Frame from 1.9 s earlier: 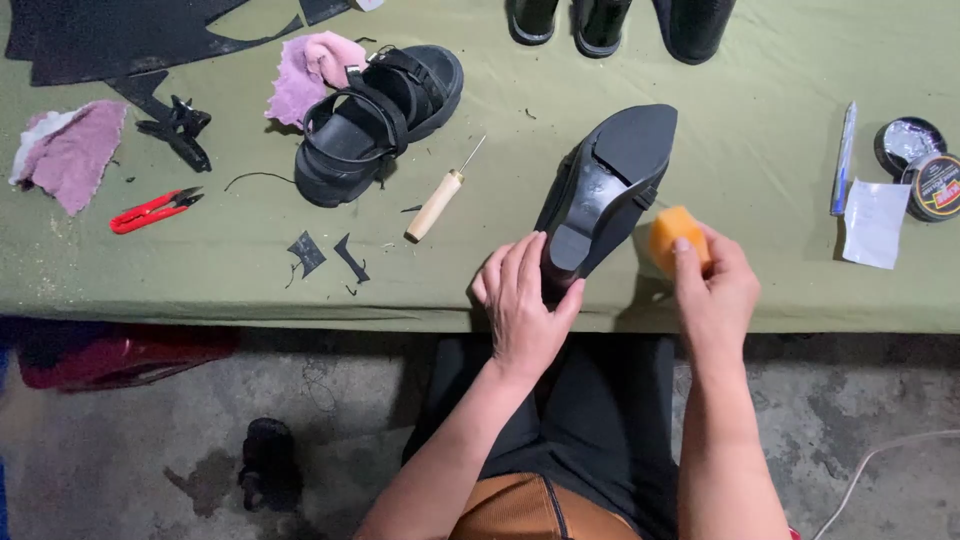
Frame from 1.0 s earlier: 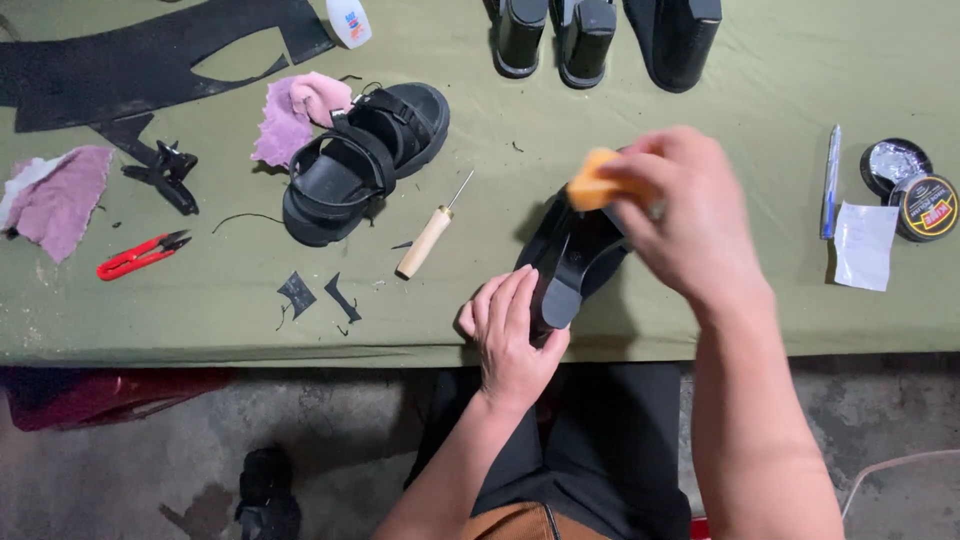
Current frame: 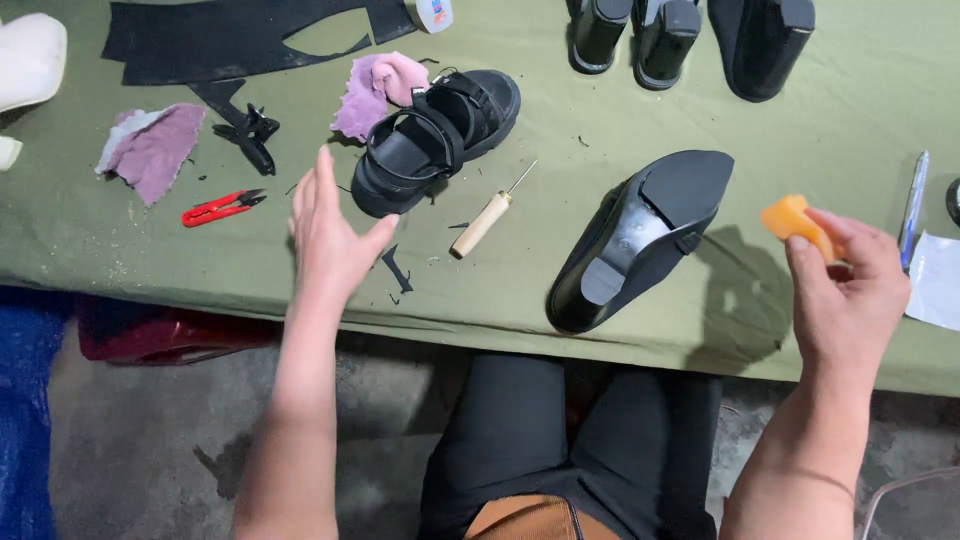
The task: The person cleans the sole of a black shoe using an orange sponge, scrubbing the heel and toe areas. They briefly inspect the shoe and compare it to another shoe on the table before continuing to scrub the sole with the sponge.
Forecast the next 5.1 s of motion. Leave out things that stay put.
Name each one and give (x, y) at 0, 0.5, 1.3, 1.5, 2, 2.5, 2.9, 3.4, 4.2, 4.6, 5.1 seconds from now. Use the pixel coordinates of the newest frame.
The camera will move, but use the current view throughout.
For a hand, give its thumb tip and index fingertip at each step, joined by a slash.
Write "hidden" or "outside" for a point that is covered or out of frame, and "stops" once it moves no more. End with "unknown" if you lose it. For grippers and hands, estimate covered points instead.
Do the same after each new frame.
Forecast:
orange sponge: (795, 224) (784, 246) (781, 258) (785, 260) (752, 261) (758, 199) (729, 247) (756, 274) (644, 294) (662, 288) (763, 264)
black strappy sandal: (435, 141) (442, 126) (488, 98) (490, 110) (486, 121) stops
left hand: (394, 218)/(322, 149) (425, 193)/(388, 153) (478, 158)/(440, 131) (468, 182)/(445, 173) (559, 323)/(531, 259) (620, 312)/(623, 278) (612, 308)/(616, 280) (605, 314)/(609, 281) (607, 320)/(567, 261) (605, 318)/(567, 265) (606, 316)/(579, 269)
right hand: (799, 240)/(813, 213) (785, 260)/(799, 237) (783, 274)/(794, 249) (788, 277)/(800, 252) (751, 271)/(768, 251) (757, 202)/(781, 187) (735, 254)/(740, 238) (760, 283)/(769, 263) (637, 319)/(648, 291) (667, 315)/(679, 277) (778, 295)/(760, 251)

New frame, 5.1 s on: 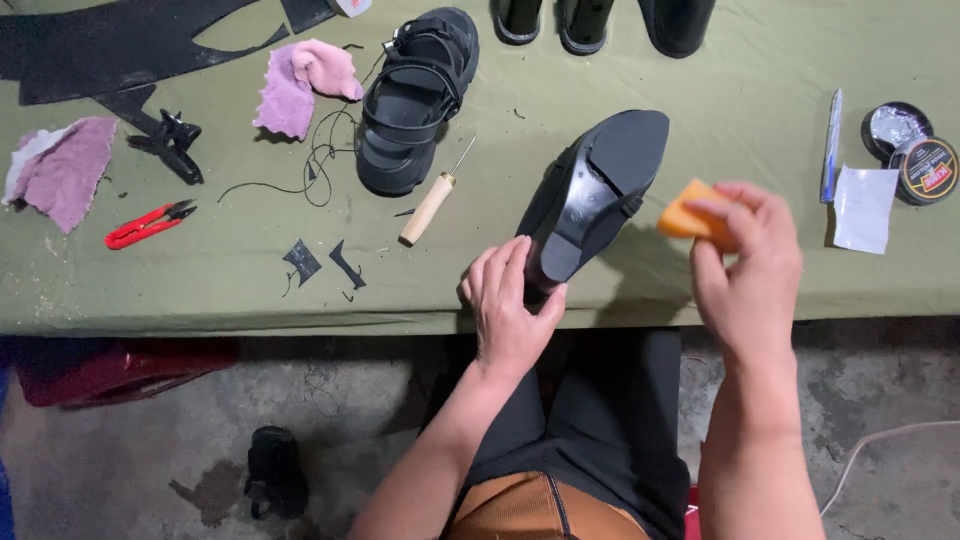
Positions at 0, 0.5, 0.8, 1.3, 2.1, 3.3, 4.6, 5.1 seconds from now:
orange sponge: (696, 214) (541, 177) (575, 121) (694, 42) (671, 261) (597, 280) (809, 259) (872, 113)
black block-heel loafer: (595, 195) (577, 224) (583, 206) (592, 195) (600, 198) (589, 208) (595, 200) (595, 202)
left hand: (559, 286)/(526, 242) (556, 291)/(528, 248) (556, 285)/(527, 247) (556, 280)/(524, 244) (582, 290)/(544, 249) (560, 306)/(544, 248) (559, 306)/(537, 248) (574, 292)/(542, 242)
right hand: (713, 243)/(691, 203) (561, 161)/(536, 177) (582, 108)/(569, 108) (716, 64)/(709, 23) (669, 270)/(700, 243) (590, 296)/(610, 276) (819, 271)/(842, 251) (841, 148)/(880, 117)

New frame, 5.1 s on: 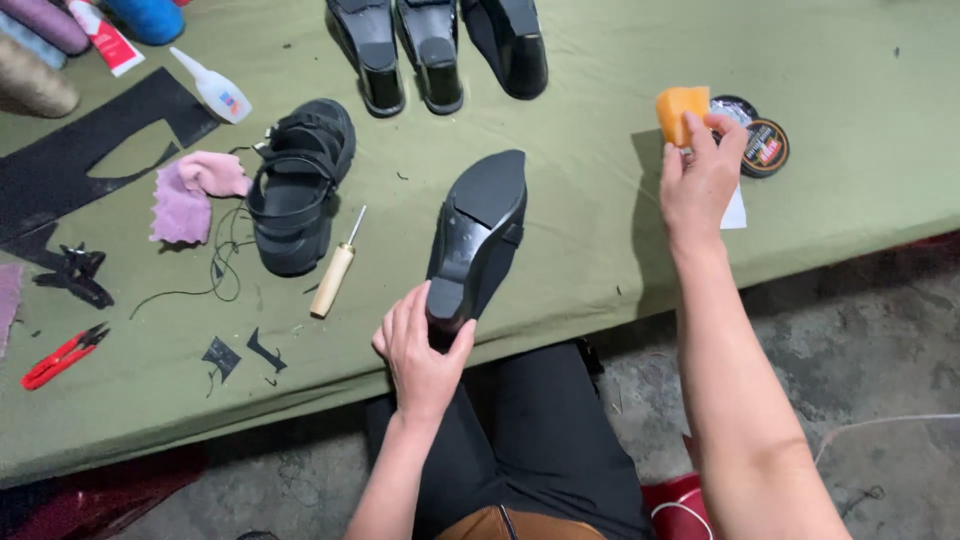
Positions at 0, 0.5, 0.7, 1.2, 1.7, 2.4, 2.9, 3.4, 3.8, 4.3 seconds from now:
orange sponge: (682, 114) (667, 138) stops
left hand: (472, 323)/(428, 285) (473, 313)/(426, 281) (482, 317)/(433, 283) (348, 309)/(309, 285) (489, 343)/(431, 288) (464, 322)/(425, 279) stops
right hand: (671, 146)/(687, 116) (574, 198)/(583, 175) (526, 260)/(524, 236) (528, 282)/(525, 260) (510, 309)/(511, 274) (491, 216)/(498, 191) (482, 214)/(488, 194) (482, 202)/(485, 198) (479, 215)/(472, 203) (517, 57)/(559, 52)

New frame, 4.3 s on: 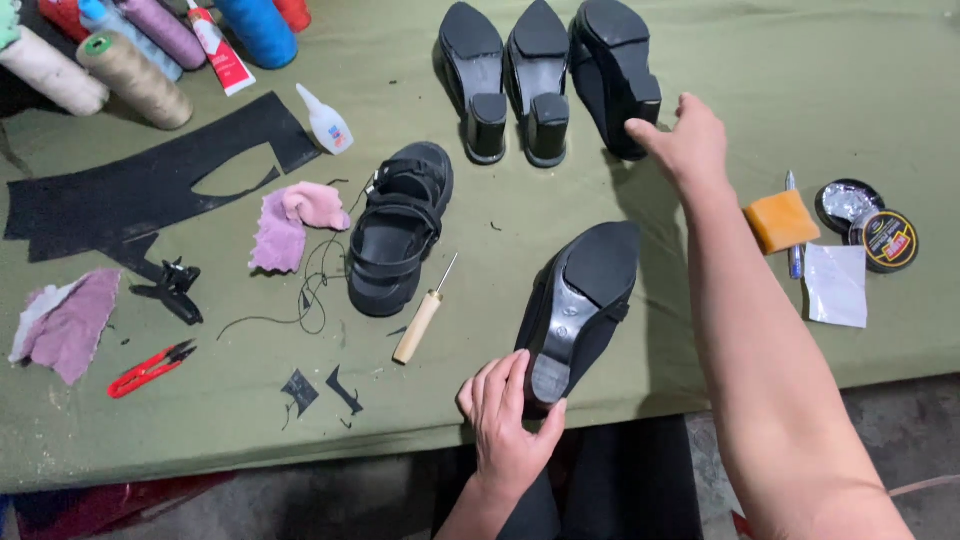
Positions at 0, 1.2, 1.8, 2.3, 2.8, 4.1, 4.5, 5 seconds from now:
black block-heel loafer: (579, 310) (578, 310) (582, 310) (579, 301) (555, 296) (645, 181) (666, 168) (653, 133)
black block-heel loafer: (615, 75) (677, 172) (704, 249) (706, 272) (705, 271) (749, 304) (749, 299) (742, 296)
left hand: (558, 395)/(526, 357) (561, 394)/(524, 353) (572, 388)/(531, 342) (560, 373)/(522, 332) (541, 370)/(504, 334) (637, 249)/(597, 216) (633, 220)/(603, 177) (638, 189)/(595, 167)
right hand: (630, 121)/(672, 119) (688, 214)/(719, 243) (698, 305)/(736, 300) (680, 325)/(725, 308) (652, 343)/(729, 305) (701, 381)/(783, 344) (698, 377)/(776, 340) (682, 376)/(754, 339)

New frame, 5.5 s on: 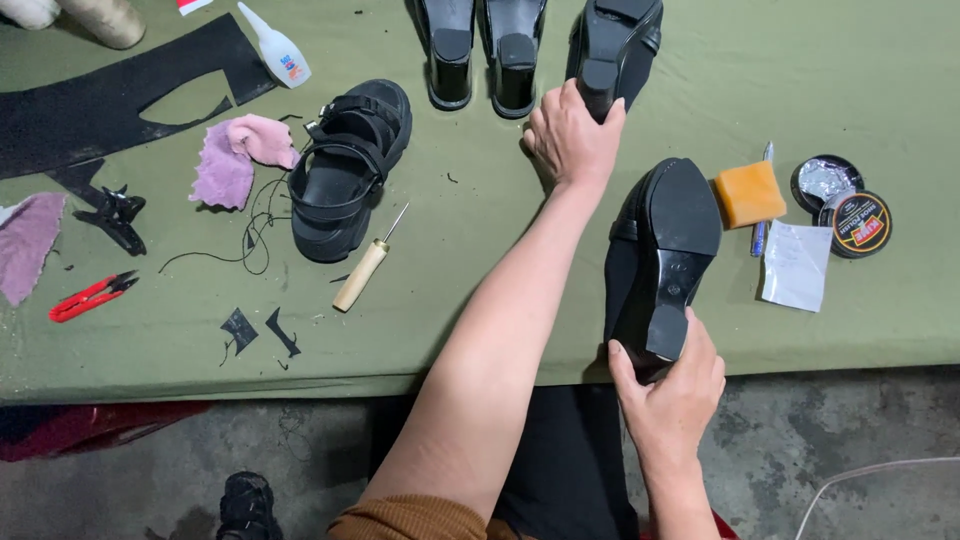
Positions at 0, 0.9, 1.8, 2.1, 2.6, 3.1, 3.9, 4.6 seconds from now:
pair of black high-heeled shoes: (478, 52) (478, 52) (478, 52) (478, 52) (474, 25) (474, 14) (447, 14) (434, 51)
left hand: (618, 102)/(575, 89) (618, 111)/(578, 74) (531, 86)/(475, 39) (542, 95)/(437, 44) (511, 75)/(420, 27) (515, 60)/(414, 13) (497, 51)/(406, 14) (507, 62)/(411, 13)

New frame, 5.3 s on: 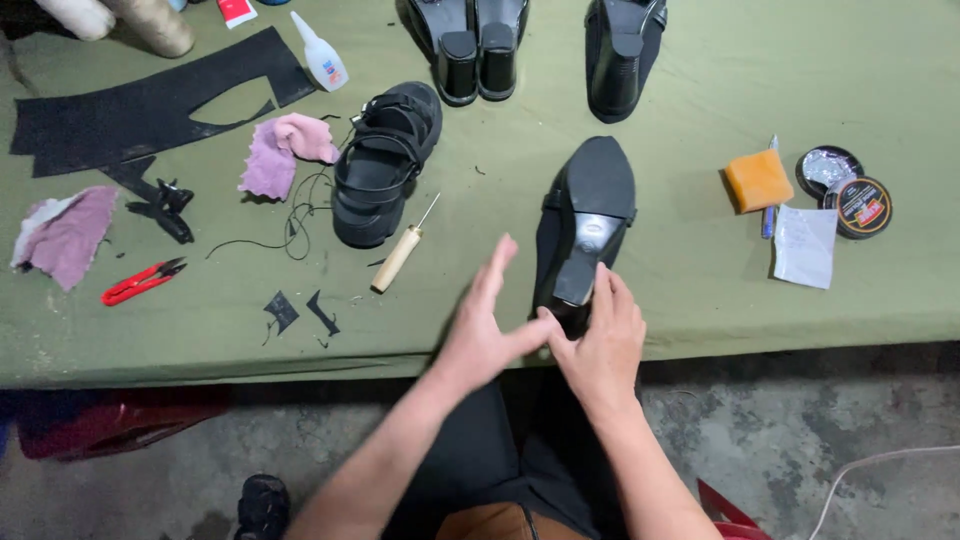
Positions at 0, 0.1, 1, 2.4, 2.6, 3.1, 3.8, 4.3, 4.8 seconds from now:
black block-heel loafer: (585, 226) (566, 228) (516, 246) (508, 255) stops
left hand: (551, 328)/(505, 239) (547, 350)/(505, 264) (512, 343)/(477, 296) (507, 339)/(474, 295) (507, 339)/(474, 295) (506, 342)/(473, 295) (504, 342)/(474, 297) (503, 340)/(472, 293) (500, 344)/(456, 288)
right hand: (542, 314)/(602, 266) (520, 317)/(578, 267) (515, 356)/(522, 299) (524, 233)/(525, 227) (524, 231)/(527, 223) (521, 247)/(527, 219) (551, 185)/(551, 197) (527, 236)/(531, 228) (530, 303)/(529, 287)

